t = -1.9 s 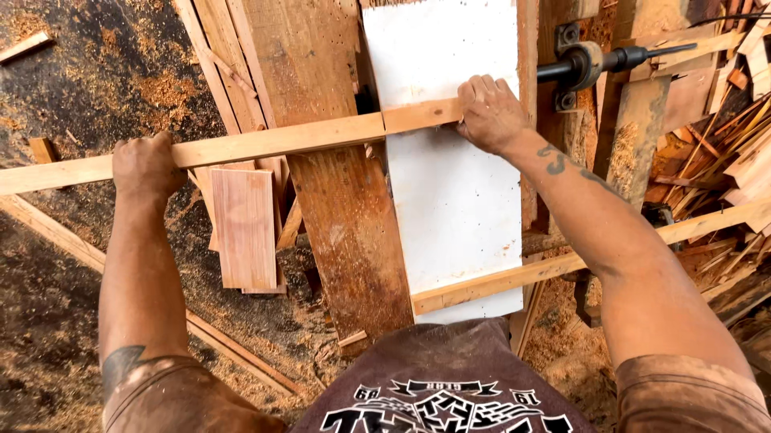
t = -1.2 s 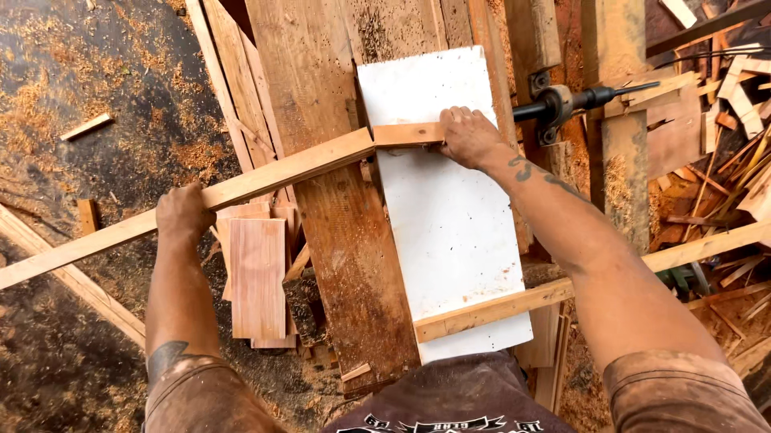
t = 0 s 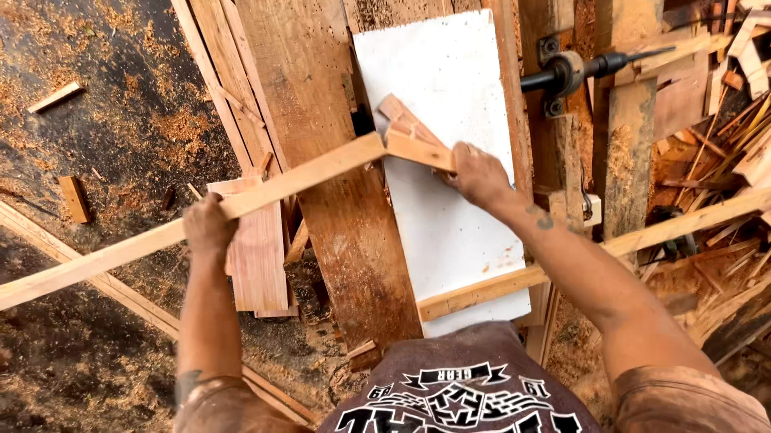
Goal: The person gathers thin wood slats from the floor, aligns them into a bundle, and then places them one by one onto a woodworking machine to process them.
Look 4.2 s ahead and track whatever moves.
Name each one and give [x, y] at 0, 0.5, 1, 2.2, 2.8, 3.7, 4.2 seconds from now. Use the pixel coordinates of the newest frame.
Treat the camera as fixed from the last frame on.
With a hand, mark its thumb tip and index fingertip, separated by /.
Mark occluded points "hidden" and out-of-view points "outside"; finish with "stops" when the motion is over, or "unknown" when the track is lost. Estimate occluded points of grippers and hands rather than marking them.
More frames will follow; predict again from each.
bundle of long thin wood slats: [193, 224] [198, 301] [241, 311] [334, 354] [406, 357] [389, 331] [385, 311]
small stack of short slat offcuts: [428, 154] [483, 201] [452, 111] hidden hidden hidden hidden
left hand: [225, 210]/[219, 203] [249, 271]/[241, 268] [264, 301]/[254, 293] [369, 350]/[367, 338] [331, 374]/[314, 328] [285, 353]/[284, 338] [248, 372]/[241, 355]
right hand: [439, 172]/[460, 164] [484, 221]/[508, 213] [460, 148]/[482, 132] [536, 406]/[522, 377] [649, 375]/[645, 360] [629, 294]/[620, 267] [527, 283]/[548, 246]

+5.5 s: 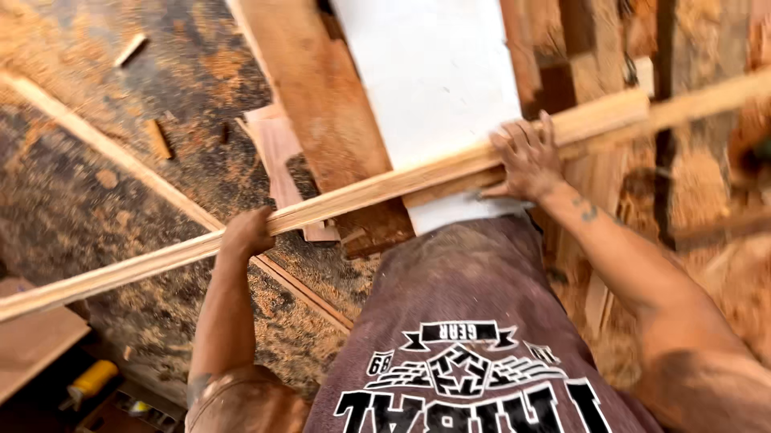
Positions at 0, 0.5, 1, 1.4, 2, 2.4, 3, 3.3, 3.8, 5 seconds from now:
bundle of long thin wood slats: [331, 204] [342, 191] [343, 177] [331, 122] [311, 42] [313, 25] [316, 19] [320, 19] [314, 12] [318, 23]
white sliding saw table with wooden fence: [431, 78] [433, 83] [425, 70] [414, 15] outside outside outside outside outside outside
left hand: [264, 237]/[270, 221] [292, 222]/[264, 200] [291, 212]/[262, 201] [271, 162]/[241, 156] [241, 91]/[205, 82] [237, 81]/[201, 70] [239, 82]/[205, 70] [237, 81]/[205, 74] [237, 78]/[203, 69] [234, 82]/[204, 80]
right hand: [477, 194]/[492, 134] [472, 180]/[499, 132] [470, 170]/[495, 117] [462, 113]/[482, 54] [452, 37]/outside [448, 24]/outside [446, 19]/outside [447, 23]/outside [439, 17]/outside [438, 20]/outside

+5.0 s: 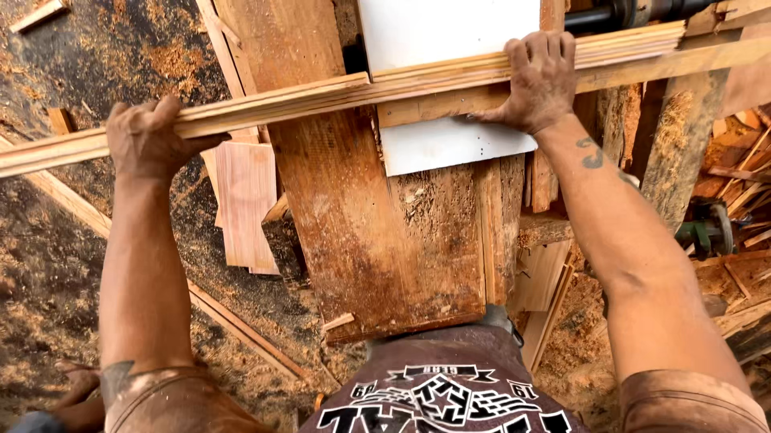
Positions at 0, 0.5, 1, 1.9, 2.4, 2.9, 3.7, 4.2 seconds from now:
bundle of long thin wood slats: [340, 95] [332, 180] [335, 212] [350, 280] [363, 335] [377, 354] [370, 355] [395, 354]
white sliding saw table with wooden fence: [449, 29] [455, 87] [458, 133] [404, 289] stops
pair of thin pale wood slats: hidden hidden hidden [206, 284] [276, 282] [270, 263] [223, 271] [221, 254]
left hand: [218, 134]/[177, 127] [249, 211]/[211, 202] [265, 253]/[228, 236] [282, 307]/[258, 282] [327, 337]/[318, 300] [323, 292]/[307, 286] [275, 282]/[243, 261] [317, 322]/[308, 299]
right hand: [471, 120]/[516, 61] [473, 194]/[513, 139] [488, 192]/[520, 166] [536, 274]/[579, 238] [626, 390]/[696, 374] outside outside outside

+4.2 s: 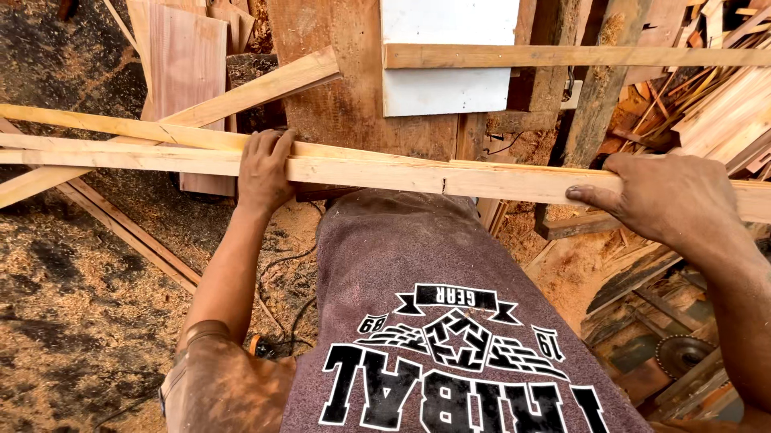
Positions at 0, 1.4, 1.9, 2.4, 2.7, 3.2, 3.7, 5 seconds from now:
bundle of long thin wood slats: [385, 172] [341, 30] [339, 27] [345, 3] [337, 1] [340, 19] [337, 39] [466, 35]
white sliding saw table with wooden fence: [448, 24] outside outside outside stops
left hand: [290, 172]/[286, 134] [175, 41]/[164, 37] [154, 39]/[139, 20] outside outside [184, 14]/[183, 13] [186, 54]/[178, 41] unknown
right hand: [576, 203]/[628, 198] [483, 48]/[505, 15] [456, 42]/[487, 14] [461, 31]/[496, 6] [459, 32]/[494, 5] [464, 36]/[501, 7] [465, 46]/[488, 13] [479, 38]/[502, 24]

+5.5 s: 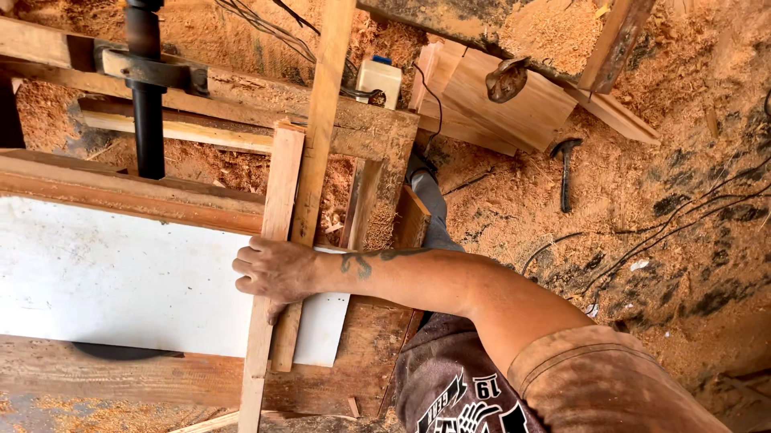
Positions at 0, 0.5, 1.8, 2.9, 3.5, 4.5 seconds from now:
bundle of long thin wood slats: [253, 382] [232, 412] [248, 366] [179, 426] outside outside
white sliding saw table with wooden fence: [157, 283] [157, 283] [185, 288] [95, 273] [85, 270] [212, 309]
bundle of medium-length cut slats: hidden hidden hidden [141, 241] [126, 238] [295, 278]
right hand: [273, 326]/[269, 276] [270, 319]/[262, 272] [277, 303]/[239, 265] [203, 290]/[143, 248] [192, 287]/[130, 243] [307, 307]/[283, 289]

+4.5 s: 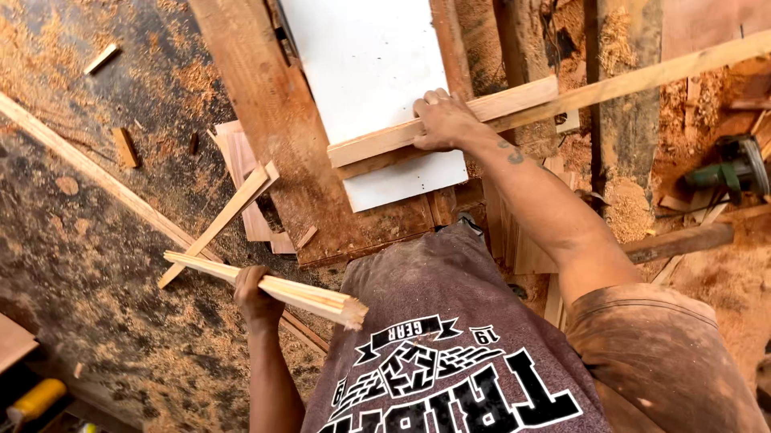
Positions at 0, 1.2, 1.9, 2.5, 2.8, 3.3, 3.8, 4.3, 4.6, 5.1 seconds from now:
bundle of long thin wood slats: [259, 285] [313, 258] [292, 264] [319, 266] [290, 276] [264, 275] [269, 264] [294, 239] [340, 244] [322, 256]
white sliding saw table with wooden fence: [373, 70] [377, 85] stops
pair of thin pale wood slats: [220, 224] [220, 224] [220, 224] [220, 224] [220, 224] [220, 224] [220, 224] [220, 224] [220, 224] [190, 269]
bundle of medium-length cut slats: [443, 121] [513, 294] hidden hidden hidden hidden hidden hidden hidden hidden
left hand: [271, 270]/[270, 273] [325, 262]/[320, 252] [304, 263]/[299, 262] [342, 262]/[337, 256] [332, 254]/[338, 260] [265, 264]/[263, 253] [251, 265]/[249, 259] [254, 239]/[246, 234] [255, 193]/[237, 164] [256, 238]/[253, 231]
right hand: [424, 142]/[421, 118] [505, 311]/[514, 306] [499, 278]/[516, 273] [492, 293]/[501, 265] [382, 273]/[380, 252] [374, 303]/[381, 290] [511, 223]/[511, 228] [516, 187]/[513, 193] [513, 219]/[508, 214] [488, 220]/[492, 221]

